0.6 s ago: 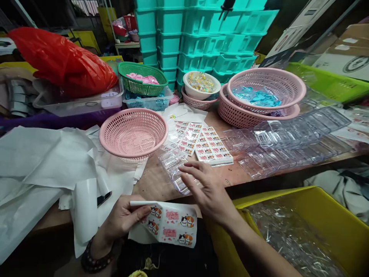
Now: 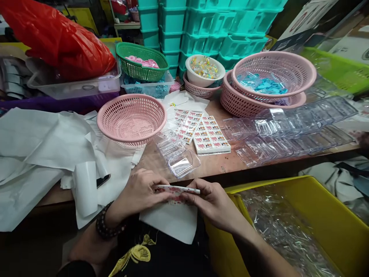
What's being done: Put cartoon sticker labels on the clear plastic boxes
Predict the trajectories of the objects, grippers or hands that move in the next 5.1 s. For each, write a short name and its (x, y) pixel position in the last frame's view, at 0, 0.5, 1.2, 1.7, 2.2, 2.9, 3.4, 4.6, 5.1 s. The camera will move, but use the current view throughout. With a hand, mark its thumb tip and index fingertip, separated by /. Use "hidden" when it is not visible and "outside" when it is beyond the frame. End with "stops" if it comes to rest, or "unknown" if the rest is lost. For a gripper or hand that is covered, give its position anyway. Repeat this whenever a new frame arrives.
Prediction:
cartoon sticker sheet with curled white backing: (172, 212) (170, 214) (180, 175) (181, 171) (182, 170) (181, 174) (178, 180) (182, 175) (179, 174)
cartoon cat sticker: hidden (184, 202) (171, 135) (166, 133) (165, 133) (168, 136) hidden hidden hidden
left hand: (173, 196)/(170, 188) (172, 197)/(168, 198) (169, 164)/(168, 168) (172, 159)/(171, 162) (171, 160)/(172, 161) (172, 160)/(171, 161) (173, 168)/(170, 163) (171, 169)/(175, 169) (168, 165)/(168, 167)
right hand: (182, 192)/(187, 202) (187, 187)/(183, 190) (172, 131)/(179, 132) (167, 129)/(171, 129) (164, 132)/(169, 130) (167, 134)/(170, 131) (180, 170)/(186, 173) (174, 133)/(181, 139) (168, 137)/(176, 139)

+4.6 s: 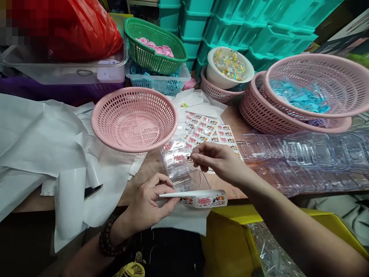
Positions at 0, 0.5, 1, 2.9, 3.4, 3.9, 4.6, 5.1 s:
cartoon sticker sheet with curled white backing: (189, 208) (185, 206) (186, 206) hidden hidden outside (190, 230) (193, 222)
bunch of clear plastic boxes: (181, 165) (181, 165) (181, 165) outside hidden hidden hidden hidden
cartoon cat sticker: (182, 159) (176, 155) (175, 155) hidden hidden hidden hidden hidden
left hand: (176, 197)/(180, 197) (172, 188)/(172, 191) (173, 186)/(171, 191) unknown
right hand: (187, 153)/(193, 159) (176, 151)/(186, 154) (177, 151)/(185, 155) outside unknown

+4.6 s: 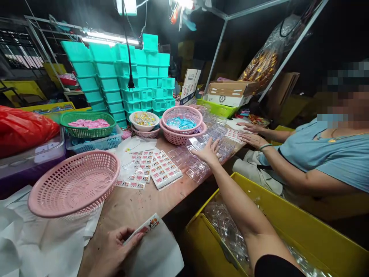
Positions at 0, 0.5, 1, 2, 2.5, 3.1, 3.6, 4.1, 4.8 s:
cartoon sticker sheet with curled white backing: (151, 246) (152, 237) (153, 229) (139, 257) outside outside outside (135, 243) (136, 239)
clear plastic box: hidden hidden (138, 187) (130, 190) stops
cartoon cat sticker: hidden hidden hidden hidden hidden hidden (142, 245) (123, 208) (126, 208)
right hand: (190, 150)/(208, 137) (173, 121)/(176, 118) (152, 189)/(141, 184) (180, 116)/(179, 120) (153, 217)/(146, 220) (134, 251)/(137, 246) (150, 227)/(143, 234) (116, 208)/(129, 204) (123, 205)/(129, 203)

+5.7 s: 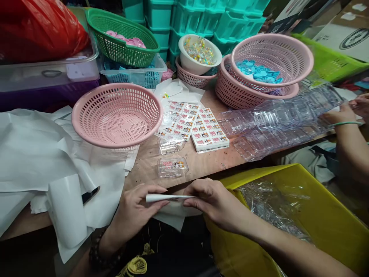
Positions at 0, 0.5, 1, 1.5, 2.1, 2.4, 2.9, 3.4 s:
cartoon sticker sheet with curled white backing: (170, 205) (170, 216) (173, 210) (185, 184) (189, 188) (190, 189) (188, 186) (172, 229)
cartoon cat sticker: hidden hidden (194, 209) (172, 133) (170, 136) (170, 137) (173, 138) (173, 138)
left hand: (167, 200)/(168, 195) (177, 201)/(177, 202) (173, 199)/(175, 197) (168, 175)/(173, 167) (169, 177)/(175, 170) (170, 178)/(176, 171) (169, 172)/(175, 169) (158, 219)/(156, 216)
right hand: (181, 203)/(181, 203) (189, 200)/(184, 202) (208, 199)/(201, 200) (167, 132)/(179, 133) (169, 136)/(175, 134) (170, 136)/(175, 134) (177, 129)/(177, 123) (174, 173)/(162, 153)

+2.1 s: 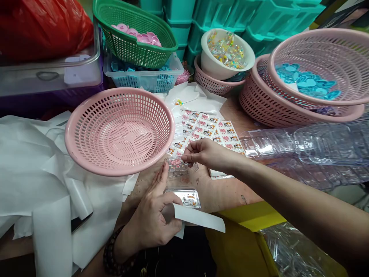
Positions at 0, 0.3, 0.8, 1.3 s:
cartoon sticker sheet with curled white backing: (195, 218) (196, 219) (194, 214) (171, 269)
clear plastic box: (184, 199) (184, 199) (184, 199) (172, 199)
left hand: (172, 215)/(182, 209) (174, 217)/(183, 210) (173, 212)/(181, 209) outside
right hand: (178, 160)/(186, 160) (179, 159)/(186, 160) (189, 152)/(189, 143) (180, 213)/(167, 185)

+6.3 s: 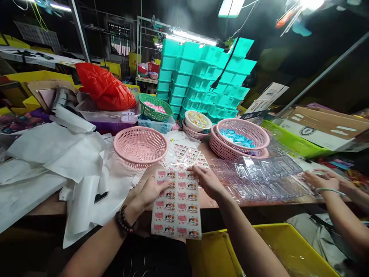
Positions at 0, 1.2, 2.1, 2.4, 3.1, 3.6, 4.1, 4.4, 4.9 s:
cartoon sticker sheet: (177, 203) (161, 222) (160, 243) (161, 242) (163, 239) (172, 243) (172, 238) (165, 215) (157, 215)
cartoon cat sticker: hidden hidden hidden hidden hidden (176, 228) (186, 199) (191, 185) (175, 172)
left hand: (175, 178)/(174, 178) (151, 201)/(146, 187) (163, 217)/(162, 221) (163, 218)/(161, 221) (166, 213)/(161, 222) (174, 214)/(158, 218) (173, 220)/(170, 217) (154, 194)/(153, 202) (167, 183)/(165, 169)
right hand: (190, 163)/(186, 169) (174, 211)/(178, 212) (172, 218)/(171, 224) (169, 217)/(169, 219) (170, 216)/(167, 214) (186, 234)/(179, 231) (176, 214)/(181, 201) (197, 187)/(198, 189) (180, 166)/(183, 173)

